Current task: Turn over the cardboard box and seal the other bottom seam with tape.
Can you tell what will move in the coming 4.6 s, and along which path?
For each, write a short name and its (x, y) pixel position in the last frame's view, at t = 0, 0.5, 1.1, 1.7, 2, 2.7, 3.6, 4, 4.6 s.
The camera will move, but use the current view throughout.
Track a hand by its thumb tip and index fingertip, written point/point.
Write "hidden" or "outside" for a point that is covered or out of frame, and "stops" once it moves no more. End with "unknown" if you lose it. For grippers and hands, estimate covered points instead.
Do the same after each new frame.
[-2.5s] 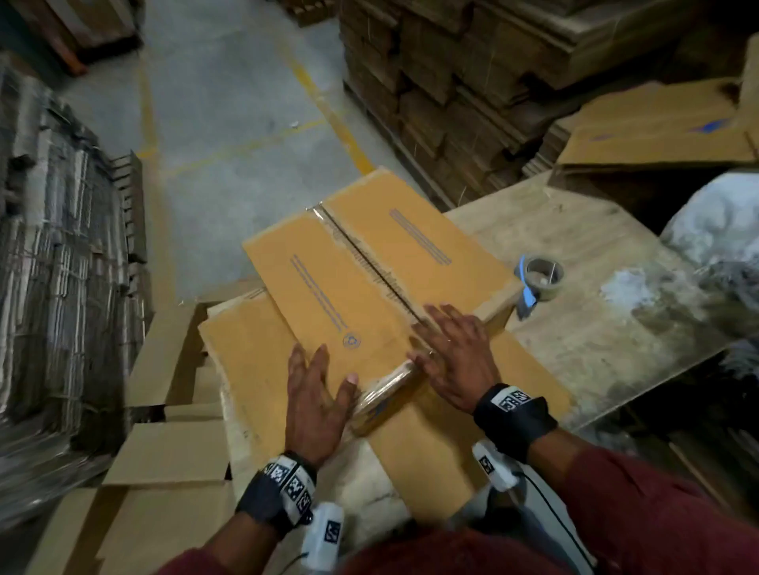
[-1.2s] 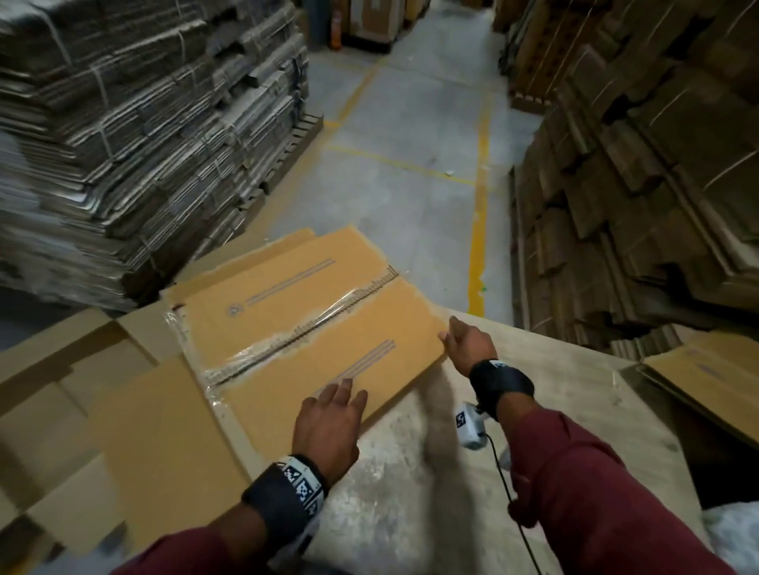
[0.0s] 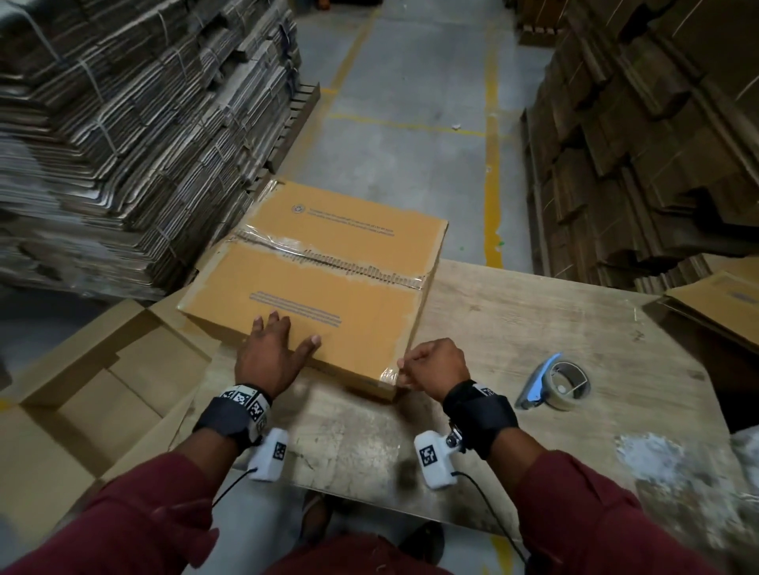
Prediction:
brown cardboard box with taped seams: (323, 275) (311, 282) (297, 286) (343, 299) (349, 300) (348, 302) (346, 284) stops
blue tape dispenser with tape roll: (557, 383) (557, 383) (557, 383) (557, 383) (557, 383) (554, 446) (344, 361) (251, 362) (281, 359)
left hand: (320, 334)/(289, 338) (307, 348)/(267, 328) (371, 371)/(317, 334) (301, 403)/(305, 355) (402, 407)/(381, 355) (474, 428)/(463, 364) (243, 327)/(282, 329) (214, 362)/(216, 344) (218, 357)/(240, 375)
right hand: (407, 367)/(403, 374) (391, 312)/(404, 327) (403, 256)/(424, 234) (425, 364)/(456, 338) (520, 384)/(508, 365) (562, 436)/(570, 427) (358, 383)/(341, 336) (253, 383)/(244, 341) (290, 381)/(271, 343)

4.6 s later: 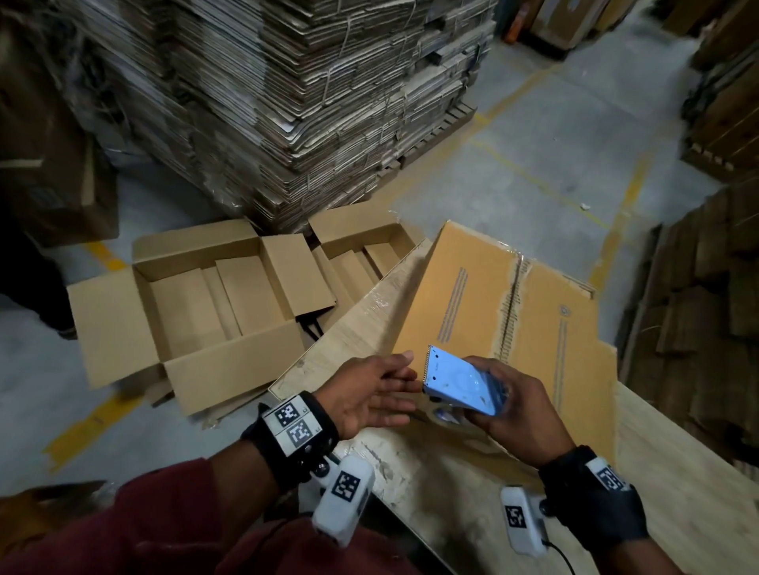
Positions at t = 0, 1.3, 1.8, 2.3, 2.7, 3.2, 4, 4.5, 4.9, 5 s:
blue tape dispenser with tape roll: (461, 387) (461, 402) (429, 405) (448, 409) (495, 422) (481, 426) (461, 419) (453, 419) stops
left hand: (414, 356)/(415, 379) (418, 385)/(420, 384) (370, 392)/(378, 389) (381, 382)/(382, 381) (352, 358)/(353, 361) (363, 365)/(349, 381) (372, 376)/(365, 392) (373, 377)/(356, 412) (355, 354)/(362, 372) (357, 356)/(362, 366)
right hand: (461, 411)/(461, 367) (460, 422)/(459, 371) (438, 442)/(416, 388) (451, 442)/(437, 391) (495, 452)/(475, 413) (482, 439)/(462, 413) (464, 442)/(446, 415) stops

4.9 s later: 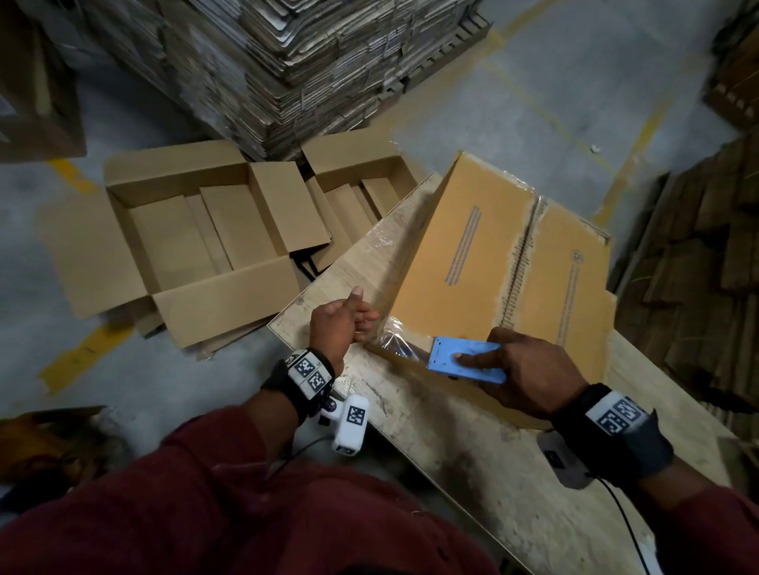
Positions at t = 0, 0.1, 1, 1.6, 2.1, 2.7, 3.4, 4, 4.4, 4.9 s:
brown cardboard box with taped seams: (512, 279) (512, 279) (512, 279) (513, 275) (506, 280) (500, 287) (496, 286) stops
blue tape dispenser with tape roll: (466, 360) (466, 361) (466, 361) (467, 362) (497, 379) (571, 427) (567, 419) (564, 415) (606, 432) (648, 460)
left hand: (361, 293)/(367, 311) (364, 295)/(368, 305) (379, 382)/(379, 319) (423, 376)/(434, 332) (419, 395)/(435, 339) (423, 395)/(437, 339) (415, 394)/(437, 338) (492, 426)/(510, 374) stops
right hand: (470, 382)/(453, 358) (471, 384)/(454, 360) (471, 385)/(455, 360) (476, 387)/(453, 355) (519, 403)/(486, 370) (587, 452)/(555, 413) (585, 442)/(552, 405) (587, 440)/(556, 403) (619, 450)/(585, 412) (665, 481)/(626, 442)

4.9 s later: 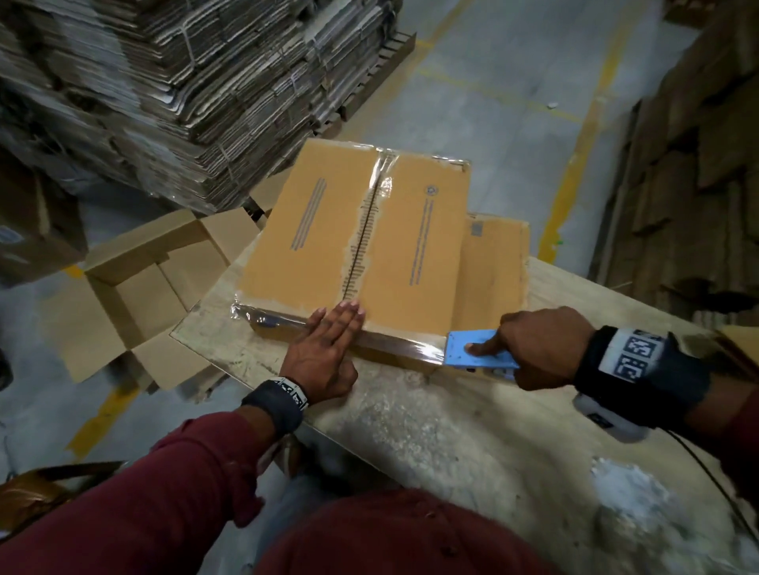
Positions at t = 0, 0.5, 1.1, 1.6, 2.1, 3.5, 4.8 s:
brown cardboard box with taped seams: (359, 247) (364, 244) (370, 242) (378, 244) (380, 244) (401, 247) (362, 246)
blue tape dispenser with tape roll: (480, 352) (484, 348) (524, 357) (520, 359) (491, 360) (523, 374) (516, 375)
left hand: (351, 371)/(358, 311) (408, 382)/(421, 322) (402, 387)/(419, 321) (404, 389)/(420, 320) (405, 394)/(415, 324) (447, 338)/(469, 341) (429, 336)/(462, 342)
right hand: (498, 368)/(459, 341) (504, 365)/(467, 338) (551, 370)/(516, 338) (544, 375)/(519, 339) (525, 377)/(493, 352) (494, 386)/(488, 347) (391, 358)/(428, 352)

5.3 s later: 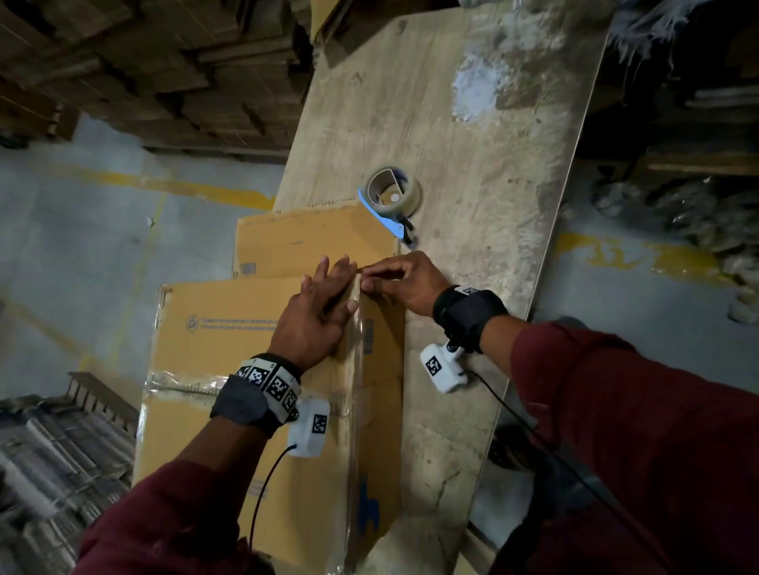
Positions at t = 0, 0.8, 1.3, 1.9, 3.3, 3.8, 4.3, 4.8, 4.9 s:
brown cardboard box with taped seams: (255, 403) (251, 410) (248, 420) (241, 423) (241, 419) (239, 421) (207, 450) (226, 448) (219, 463)
left hand: (352, 300)/(352, 262) (336, 378)/(315, 322) (320, 475)/(283, 415) (350, 569)/(290, 485) (351, 542)/(293, 485) (352, 565)/(295, 517) (219, 544)/(187, 538) (200, 514)/(196, 534) (202, 518)/(178, 539)
right hand: (364, 285)/(361, 271) (352, 386)/(327, 293) (350, 454)/(311, 378) (365, 506)/(315, 428) (372, 547)/(304, 489) (358, 554)/(313, 488) (259, 442)/(264, 380) (283, 372)/(295, 338) (285, 370)/(290, 339)

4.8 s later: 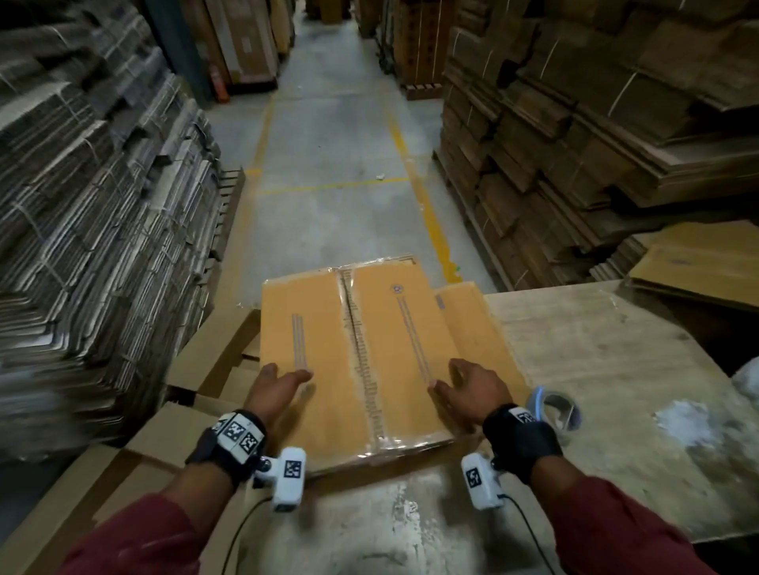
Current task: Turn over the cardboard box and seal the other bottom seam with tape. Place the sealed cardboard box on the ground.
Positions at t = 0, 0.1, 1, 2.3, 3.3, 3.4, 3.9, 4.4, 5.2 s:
brown cardboard box with taped seams: (358, 362) (350, 362) (358, 362) (336, 353) (373, 262) (359, 271) (310, 332) (300, 338) (311, 352)
blue tape dispenser with tape roll: (554, 410) (554, 410) (565, 409) (566, 387) stops
left hand: (312, 367)/(276, 363) (315, 371)/(278, 354) (465, 414)/(429, 367) (484, 420)/(421, 371) (316, 241)/(281, 234) (280, 230)/(238, 224) (241, 376)/(168, 374) (263, 405)/(226, 377) (308, 402)/(286, 372)
right hand: (435, 382)/(454, 375) (440, 383)/(451, 372) (575, 412)/(576, 407) (482, 379)/(494, 397) (354, 149)/(409, 191) (313, 200)/(361, 237) (268, 358)/(277, 383) (286, 374)/(298, 357) (313, 371)/(340, 366)

